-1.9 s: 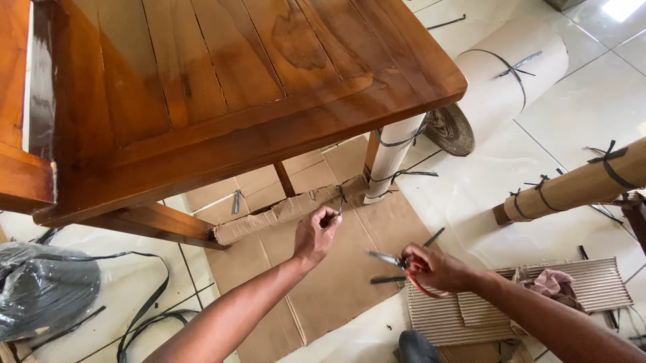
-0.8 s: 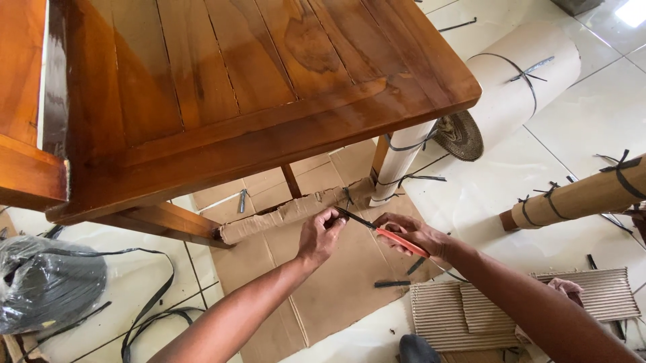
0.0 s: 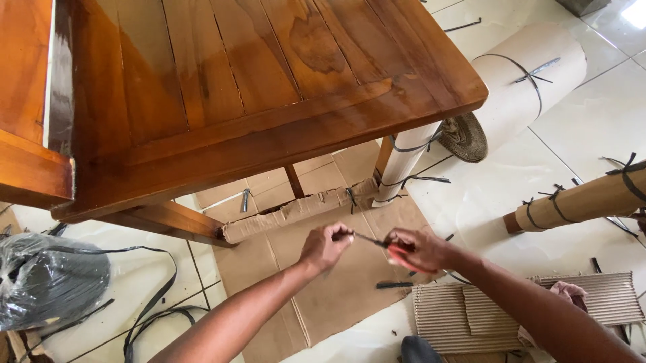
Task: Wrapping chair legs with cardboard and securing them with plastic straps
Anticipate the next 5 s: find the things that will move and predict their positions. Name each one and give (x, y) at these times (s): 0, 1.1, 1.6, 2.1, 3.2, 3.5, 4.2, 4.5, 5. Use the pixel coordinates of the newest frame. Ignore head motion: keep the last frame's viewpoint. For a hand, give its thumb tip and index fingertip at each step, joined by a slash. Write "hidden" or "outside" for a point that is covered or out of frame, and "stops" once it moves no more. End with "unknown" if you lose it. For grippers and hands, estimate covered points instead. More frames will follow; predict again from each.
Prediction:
orange-handled scissors: (394, 252) (407, 268) stops
short black strap offcut: (338, 247) (339, 227) (321, 232) (314, 236) (312, 234) (312, 236) (301, 214) stops
left hand: (350, 242)/(352, 238) (310, 227)/(310, 211) (292, 215)/(297, 197) (300, 216)/(292, 204) (289, 218)/(290, 213) (289, 215)/(293, 211) (297, 217)/(294, 206) (298, 210)/(294, 206) (300, 219)/(291, 210)
right hand: (394, 255)/(389, 250) (337, 237)/(335, 239) (300, 215)/(306, 218) (297, 210)/(302, 216) (297, 209)/(303, 222) (294, 209)/(306, 221) (298, 208)/(304, 219) (300, 211)/(305, 222) (301, 213)/(305, 226)

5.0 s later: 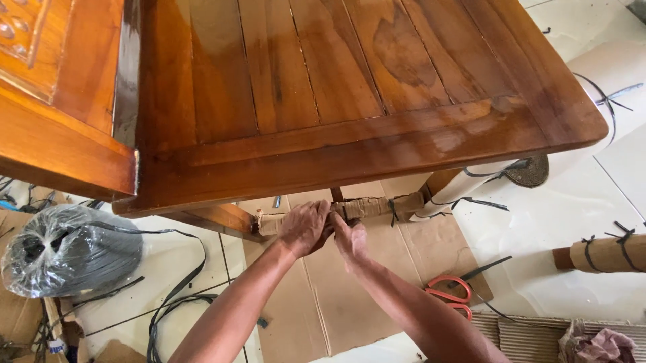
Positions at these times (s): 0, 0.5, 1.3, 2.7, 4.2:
short black strap offcut: (335, 222) (358, 258) hidden hidden hidden
short black plastic strap: (486, 266) (486, 266) (486, 266) (484, 300) (329, 302)
left hand: (332, 224)/(323, 213) (336, 226)/(324, 214) (334, 229)/(320, 209) (470, 286)/(472, 285) (240, 317)/(240, 306)
right hand: (334, 218)/(336, 232) (346, 257)/(352, 261) (453, 321)/(453, 322) (485, 307)/(480, 294) (337, 292)/(338, 286)

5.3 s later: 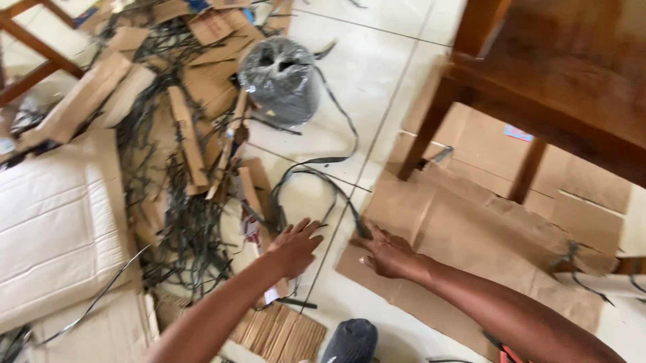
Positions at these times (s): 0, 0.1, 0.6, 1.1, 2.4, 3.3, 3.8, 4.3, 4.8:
long black plastic strap: (318, 174) (318, 174) (323, 177) (345, 200) (311, 205) (397, 233) (385, 234) (383, 238) (357, 227)
left hand: (313, 258)/(320, 238) (317, 257)/(320, 239) (322, 250)/(327, 238) (344, 263)/(344, 262) (191, 172)/(200, 175) (371, 216)/(372, 206) (343, 185)/(345, 188) (365, 207)/(365, 210) (301, 170)/(304, 171)
right hand: (361, 259)/(352, 243) (360, 251)/(355, 236) (374, 206)/(377, 192) (375, 185)/(368, 189) (401, 204)/(404, 212) (385, 203)/(384, 197) (373, 225)/(375, 227) (373, 222)/(372, 225) (377, 255)/(379, 262)

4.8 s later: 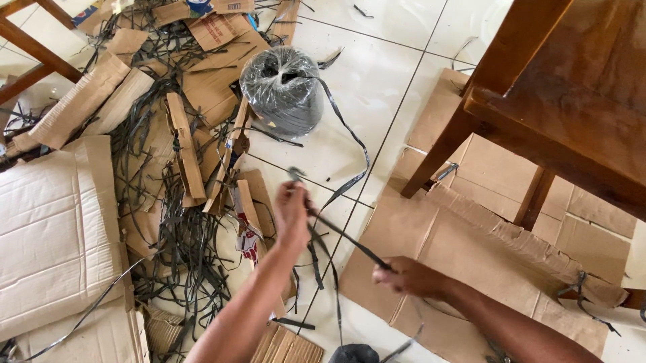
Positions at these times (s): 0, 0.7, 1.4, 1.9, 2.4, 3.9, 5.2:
long black plastic strap: (358, 247) (375, 280) (366, 257) (385, 256) (384, 252) (373, 248) (341, 276)
left hand: (300, 184)/(303, 185) (296, 192)/(296, 193) (354, 225)/(347, 225) (347, 237)/(348, 221) (274, 189)/(252, 184) (364, 244)/(371, 233) (331, 192)/(331, 193)
right hand: (378, 275)/(380, 282) (392, 287)/(397, 291) (369, 248)/(365, 242) (387, 259)/(387, 268) (390, 258)/(389, 268) (369, 242)/(370, 242) unknown

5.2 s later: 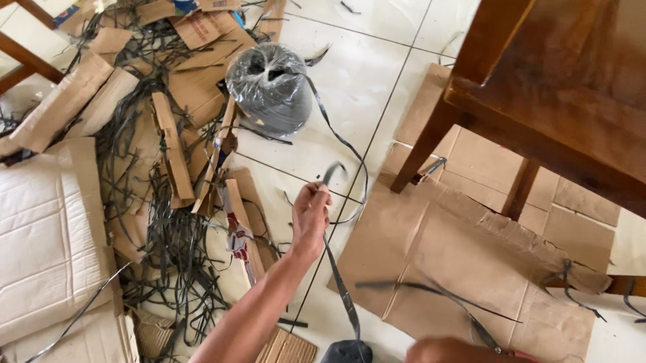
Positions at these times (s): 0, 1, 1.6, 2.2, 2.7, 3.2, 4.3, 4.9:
long black plastic strap: (338, 272) (383, 250) (384, 251) (410, 257) (358, 273) (379, 268) (366, 223) (382, 246)
left hand: (326, 189)/(326, 190) (381, 235)/(380, 230) (381, 240)/(382, 237) (306, 180)/(306, 179) (341, 189)/(344, 188) (353, 188)/(357, 191) (353, 190)/(360, 189) (393, 232)/(391, 236)

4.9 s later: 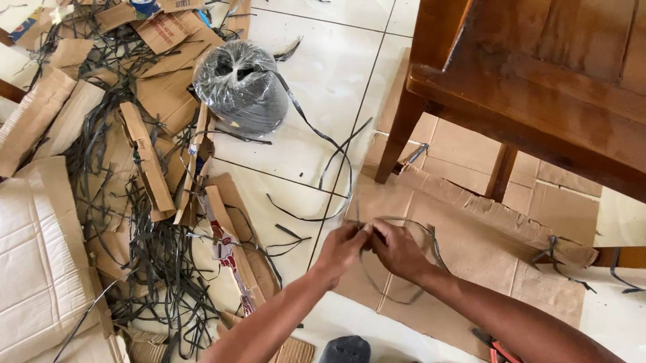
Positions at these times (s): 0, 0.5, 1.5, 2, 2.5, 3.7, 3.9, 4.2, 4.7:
long black plastic strap: (365, 242) (347, 250) (364, 273) (354, 260) (356, 265) (394, 304) (389, 289) (414, 259) (454, 259)
left hand: (375, 227)/(374, 231) (324, 192)/(334, 192) (344, 230)/(355, 236) (322, 193)/(332, 195) (339, 190)/(353, 192) (302, 189)/(304, 192) (350, 218)/(354, 217) (401, 267)/(403, 273) (445, 220)/(457, 206)
right hand: (363, 239)/(363, 238) (406, 307)/(412, 307) (379, 291)/(373, 303) (420, 300)/(416, 298) (368, 265)/(366, 270) (446, 350)/(451, 346) (408, 294)/(409, 294) (418, 231)/(401, 239) (462, 260)/(452, 273)

